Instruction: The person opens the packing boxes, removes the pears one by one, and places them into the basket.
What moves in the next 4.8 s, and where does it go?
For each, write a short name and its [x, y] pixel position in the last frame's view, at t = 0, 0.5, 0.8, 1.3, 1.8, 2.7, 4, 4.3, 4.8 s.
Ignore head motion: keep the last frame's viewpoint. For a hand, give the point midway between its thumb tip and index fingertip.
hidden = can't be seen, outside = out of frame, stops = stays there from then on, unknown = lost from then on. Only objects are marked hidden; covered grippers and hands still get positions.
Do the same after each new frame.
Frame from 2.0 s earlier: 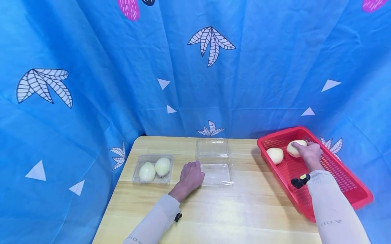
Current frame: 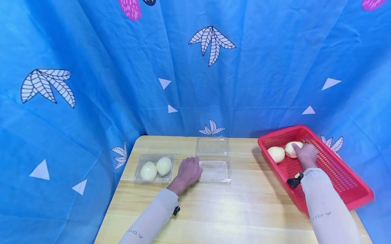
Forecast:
left hand: [195, 167] [195, 167] [194, 167] [192, 165] [187, 163] [172, 160] [148, 162] [145, 161] [136, 163]
right hand: [296, 149] [294, 150] [297, 147] [294, 138] [274, 130] [234, 141] [198, 157] [191, 159] [180, 162]

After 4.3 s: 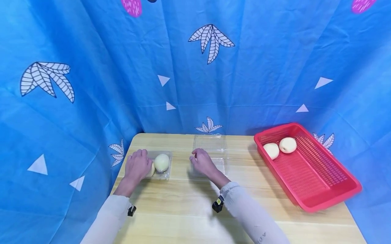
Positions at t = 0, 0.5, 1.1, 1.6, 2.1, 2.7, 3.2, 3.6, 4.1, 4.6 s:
clear plastic box with two pears: [155, 165] [155, 165] [155, 165] [153, 164] [154, 166] [156, 171] [158, 176] [162, 180] [167, 186] [172, 190]
left hand: [144, 158] [135, 160] [126, 163] [129, 165] [130, 168] [131, 173] [134, 178] [138, 181] [144, 186] [148, 190]
right hand: [189, 155] [179, 159] [173, 163] [169, 167] [171, 171] [174, 178] [175, 182] [181, 186] [187, 192] [194, 196]

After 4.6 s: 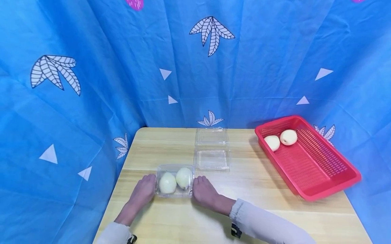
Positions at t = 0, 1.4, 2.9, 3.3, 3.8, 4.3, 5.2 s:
clear plastic box with two pears: [175, 180] [175, 176] [172, 177] [171, 177] [170, 178] [169, 177] [170, 171]
left hand: [152, 181] [153, 181] [150, 184] [150, 186] [149, 188] [149, 189] [155, 188]
right hand: [196, 187] [195, 178] [190, 178] [190, 180] [190, 177] [187, 174] [182, 173]

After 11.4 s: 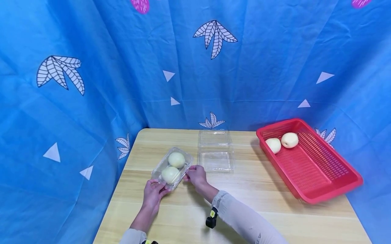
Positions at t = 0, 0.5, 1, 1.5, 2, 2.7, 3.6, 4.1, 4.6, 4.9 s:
left hand: [159, 183] [159, 183] [164, 189] [170, 186] [174, 182] [172, 180] [175, 178] [180, 177] [177, 177] [176, 177]
right hand: [184, 171] [183, 174] [183, 174] [183, 174] [182, 177] [186, 174] [188, 175] [186, 177] stops

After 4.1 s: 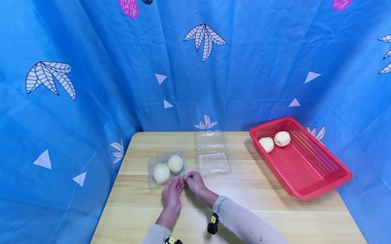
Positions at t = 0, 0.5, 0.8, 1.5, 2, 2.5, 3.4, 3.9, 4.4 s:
left hand: [175, 179] [172, 180] [171, 180] [167, 180] stops
right hand: [181, 179] [181, 181] [182, 180] [182, 176] [182, 172] [181, 171] [180, 175] stops

